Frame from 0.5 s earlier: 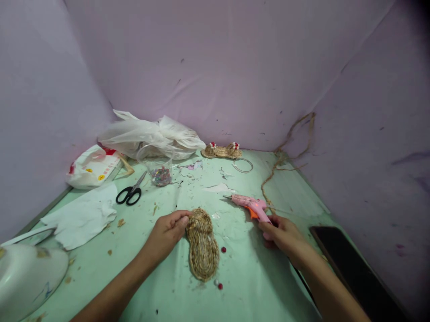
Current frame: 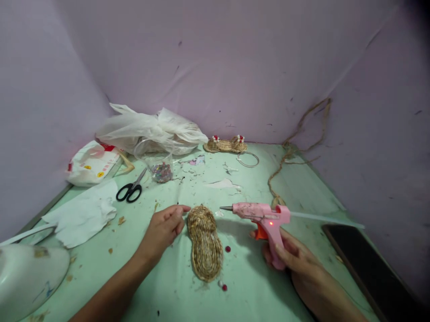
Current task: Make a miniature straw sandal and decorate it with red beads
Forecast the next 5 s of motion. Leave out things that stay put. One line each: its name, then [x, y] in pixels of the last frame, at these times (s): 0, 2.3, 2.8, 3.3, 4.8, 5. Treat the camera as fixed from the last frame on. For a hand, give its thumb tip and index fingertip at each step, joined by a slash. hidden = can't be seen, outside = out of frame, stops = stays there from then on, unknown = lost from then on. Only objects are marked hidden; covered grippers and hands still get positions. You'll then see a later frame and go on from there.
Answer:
pink hot glue gun: [266, 218] hidden hidden [262, 219] [264, 198] [264, 198]
red bead: [228, 249] [228, 249] [228, 249] [228, 249] hidden [217, 230]
left hand: [184, 208]/[189, 212] [186, 220]/[196, 220] [186, 220]/[195, 221] [185, 220]/[195, 220] stops

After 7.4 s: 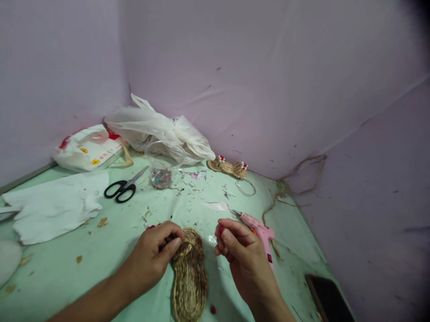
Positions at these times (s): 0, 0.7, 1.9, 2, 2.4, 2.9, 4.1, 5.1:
red bead: [220, 229] [198, 238] [192, 243] [192, 244] [196, 242] hidden [209, 240] [209, 240]
left hand: [179, 239]/[181, 245] [178, 242]/[182, 246] [178, 241]/[182, 247] [178, 241]/[182, 246] [181, 240]/[182, 243] [181, 240]/[183, 244] [178, 237]/[184, 232] [173, 264]/[172, 268]
right hand: [223, 231]/[219, 224] [201, 239]/[196, 239] [200, 247]/[189, 235] [208, 244]/[198, 229] [207, 240]/[202, 239] [201, 239]/[194, 241] [212, 236]/[204, 235] [229, 300]/[214, 287]

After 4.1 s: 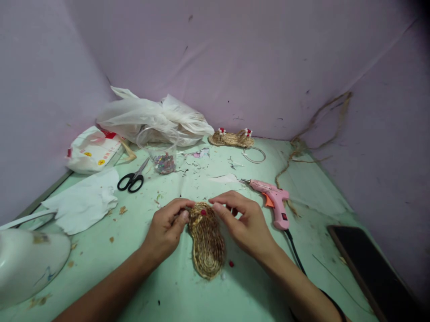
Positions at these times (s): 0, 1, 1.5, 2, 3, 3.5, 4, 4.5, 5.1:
red bead: [161, 210] [161, 210] [161, 210] [161, 210] [171, 220] [178, 226] [183, 228] [175, 226] [175, 226]
left hand: [186, 211]/[192, 206] [185, 233]/[187, 237] [170, 223]/[166, 236] [145, 202]/[144, 208] [163, 211]/[168, 210] [179, 225]/[178, 226] [186, 234]/[182, 231] [178, 230]/[179, 223] [217, 298]/[226, 299]
right hand: [216, 205]/[209, 205] [243, 255]/[229, 247] [253, 247]/[247, 254] [262, 246]/[274, 278] [241, 256]/[231, 251] [238, 256]/[227, 252] [238, 282]/[233, 277] [240, 264]/[234, 266] [232, 265]/[233, 275]

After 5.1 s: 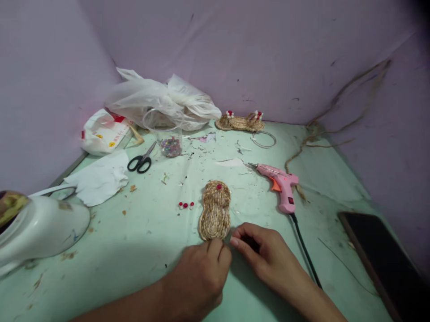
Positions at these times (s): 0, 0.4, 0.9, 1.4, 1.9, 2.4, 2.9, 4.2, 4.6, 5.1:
left hand: [218, 266]/[226, 268] [219, 243]/[220, 262] [186, 207]/[183, 211] [216, 275]/[215, 287] [205, 276]/[201, 298] [205, 248]/[200, 258] [169, 192]/[174, 192] [218, 245]/[220, 217] [223, 246]/[223, 224] [223, 239]/[211, 257]
right hand: [233, 240]/[234, 248] [225, 265]/[213, 260] [234, 258]/[227, 264] [216, 272]/[224, 283] [209, 270]/[218, 281] [224, 253]/[228, 263] [222, 252]/[218, 260] [225, 249]/[216, 239] [226, 249]/[217, 250] [227, 254]/[216, 244]

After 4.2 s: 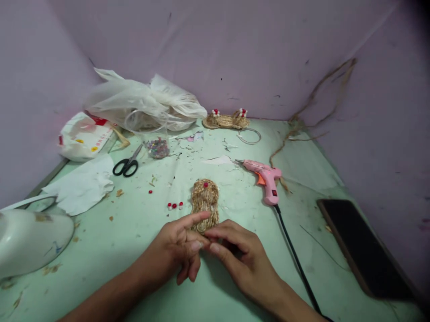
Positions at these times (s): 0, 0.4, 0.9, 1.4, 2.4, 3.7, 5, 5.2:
pink hot glue gun: [266, 174] [266, 174] [266, 174] [266, 174] [266, 174] [270, 191] [259, 202] [259, 203]
small white bead: hidden hidden hidden hidden [196, 236] [182, 205] stops
left hand: [205, 243]/[209, 215] [211, 243]/[212, 222] [210, 237]/[200, 255] [210, 246]/[202, 262] [200, 229]/[192, 246] [185, 203]/[184, 210] [184, 203]/[182, 215] [184, 202]/[182, 215]
right hand: [213, 246]/[204, 237] [214, 246]/[205, 247] [214, 250]/[204, 242] [215, 257]/[207, 261] [237, 247]/[247, 271] [272, 209]/[261, 200] [258, 218]/[251, 211] [258, 219]/[251, 212]

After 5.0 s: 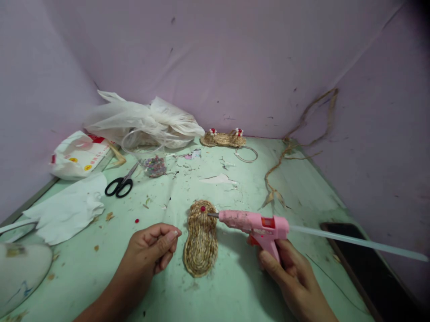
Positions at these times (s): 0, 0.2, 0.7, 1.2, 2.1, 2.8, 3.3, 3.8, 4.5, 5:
pink hot glue gun: [259, 227] [259, 227] [260, 225] [259, 215] [258, 200] stops
small white bead: [177, 233] [177, 234] [177, 233] [180, 236] [203, 257] [213, 215] [208, 213] stops
left hand: [179, 230]/[176, 244] [179, 229]/[177, 243] [180, 229]/[177, 243] [183, 232]/[181, 249] [200, 264]/[202, 294] [187, 227]/[194, 220] stops

